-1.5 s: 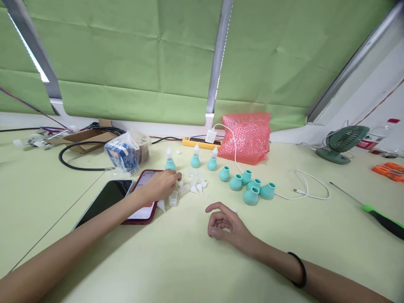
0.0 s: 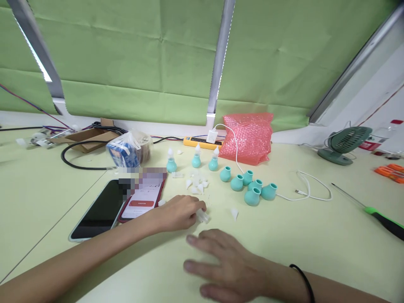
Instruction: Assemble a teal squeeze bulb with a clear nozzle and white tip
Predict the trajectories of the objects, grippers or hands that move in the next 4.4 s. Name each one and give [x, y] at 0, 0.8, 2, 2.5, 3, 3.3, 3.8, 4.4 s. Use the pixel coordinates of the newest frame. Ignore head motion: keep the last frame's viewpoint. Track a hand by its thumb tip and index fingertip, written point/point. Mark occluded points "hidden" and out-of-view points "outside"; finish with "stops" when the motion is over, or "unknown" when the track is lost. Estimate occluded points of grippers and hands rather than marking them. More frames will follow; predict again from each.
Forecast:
clear plastic nozzle: [202, 216] [199, 200] [214, 217] stops
left hand: [192, 213]/[204, 214] [190, 202]/[201, 198] [212, 214]/[213, 209] [212, 212]/[215, 210] [212, 214]/[214, 210] [211, 214]/[215, 211] [213, 216]/[217, 213] [217, 217]/[221, 214]
right hand: [206, 291]/[188, 265] [210, 235]/[205, 211] [215, 218]/[218, 218] stops

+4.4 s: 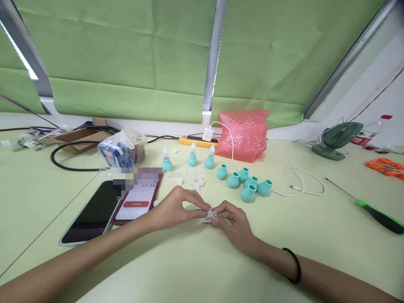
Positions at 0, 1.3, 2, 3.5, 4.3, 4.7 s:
left hand: [211, 216]/[215, 213] [211, 215]/[213, 214] [209, 225]/[210, 220] [211, 228]/[213, 222] [208, 225]/[214, 218] [208, 228]/[212, 212]
right hand: [211, 217]/[215, 219] [210, 218]/[208, 213] [208, 224]/[206, 216] [210, 224]/[207, 217] [211, 221]/[209, 215] [211, 224]/[211, 215]

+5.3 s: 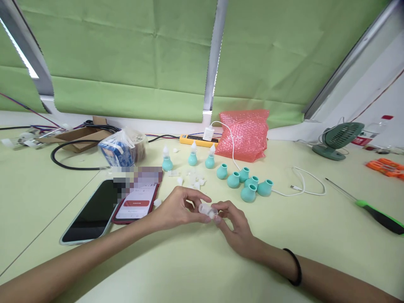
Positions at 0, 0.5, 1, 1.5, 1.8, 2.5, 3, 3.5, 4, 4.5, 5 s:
clear plastic nozzle: [208, 210] [209, 217] [210, 219] [208, 221] [210, 221] [210, 222] [210, 225] [212, 224] [211, 220] [209, 215] [206, 213]
left hand: [213, 220]/[213, 206] [212, 226]/[215, 216] [214, 228]/[214, 218] [210, 232]/[214, 223] [212, 231]/[215, 223] [212, 229]/[213, 225] [213, 232]/[213, 227] [212, 231]/[214, 225] [211, 226]/[212, 222] [212, 223]/[212, 214] [204, 221]/[211, 213]
right hand: [216, 217]/[212, 211] [212, 220]/[215, 224] [212, 223]/[211, 224] [210, 226]/[212, 231] [212, 224]/[214, 234] [212, 223]/[216, 234] [211, 227]/[216, 234] [213, 223]/[220, 235] [217, 218]/[218, 231] [215, 222]/[216, 226] [216, 220]/[217, 223]

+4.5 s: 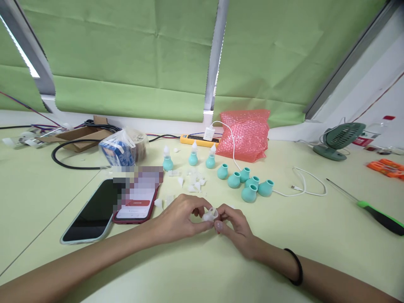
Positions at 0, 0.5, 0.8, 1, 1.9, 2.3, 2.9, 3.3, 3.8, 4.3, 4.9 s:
teal squeeze bulb: [249, 194] [249, 194] [249, 194] [247, 192] [216, 216] [209, 229] [209, 235] [217, 215] [226, 212] [227, 217] [231, 225]
clear plastic nozzle: [210, 215] [207, 213] [203, 206] [201, 203] [198, 203] [203, 204] [204, 201] [207, 199] [208, 203] [210, 208] [212, 219]
left hand: [213, 223]/[213, 214] [205, 221]/[212, 213] [200, 212]/[205, 206] [199, 209]/[203, 203] [200, 208]/[201, 202] [204, 207]/[205, 202] [205, 205]/[207, 197] [209, 203]/[210, 195] [212, 207]/[213, 203] [213, 211]/[214, 205] [214, 226]/[219, 216]
right hand: [215, 222]/[217, 226] [217, 220]/[218, 223] [229, 194]/[230, 194] [239, 185]/[239, 183] [225, 212]/[219, 217] [218, 231]/[223, 239] [208, 244]/[209, 226] [215, 222]/[213, 207] [217, 212]/[214, 201] [221, 213]/[217, 208] [216, 226]/[215, 219]

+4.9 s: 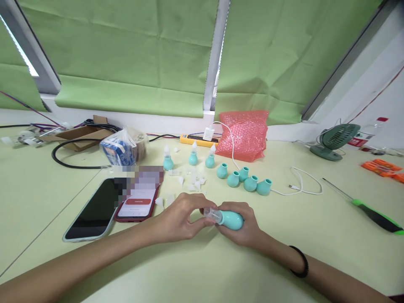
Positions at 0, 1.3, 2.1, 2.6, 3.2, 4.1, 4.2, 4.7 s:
teal squeeze bulb: [232, 221] [231, 229] [228, 221] [227, 223] [226, 223] [227, 224] [227, 223] [228, 228]
white cone tip: [192, 187] [192, 187] hidden hidden [193, 186] [206, 200] [206, 200] [203, 207]
left hand: [216, 222]/[220, 213] [217, 230]/[223, 226] [198, 193]/[202, 180] [188, 195]/[195, 187] [184, 192]/[200, 185] [209, 212]/[209, 200] [210, 211]/[207, 200] [206, 216]/[210, 207]
right hand: [217, 223]/[216, 216] [225, 216]/[217, 233] [221, 209]/[213, 221] [222, 219]/[216, 217] [221, 216]/[217, 219] [220, 213]/[214, 219] [221, 211]/[214, 218] [217, 217]/[212, 221]

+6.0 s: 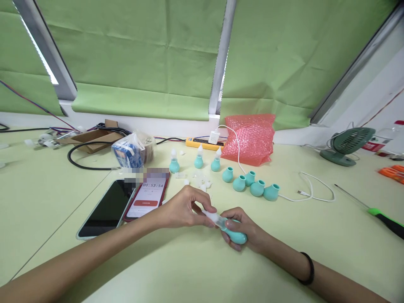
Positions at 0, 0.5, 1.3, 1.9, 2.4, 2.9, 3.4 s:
teal squeeze bulb: [236, 234] [235, 221] [236, 221] [237, 220] [235, 222] [234, 227] [232, 233]
clear plastic nozzle: [221, 221] [219, 214] [219, 217] [221, 212] [219, 216] [220, 217] [221, 214]
white cone tip: [211, 215] [209, 208] [208, 214] [211, 208] [209, 211] [210, 212] [215, 203]
left hand: [215, 227]/[217, 221] [215, 216]/[217, 210] [213, 221]/[219, 221] [216, 216]/[219, 209] [212, 220]/[218, 215] [214, 222]/[220, 218] [217, 211]/[220, 200]
right hand: [224, 224]/[220, 233] [219, 224]/[221, 217] [220, 226]/[220, 217] [221, 220]/[222, 215] [220, 224]/[221, 219] [221, 221]/[219, 222] [225, 218]/[217, 224]

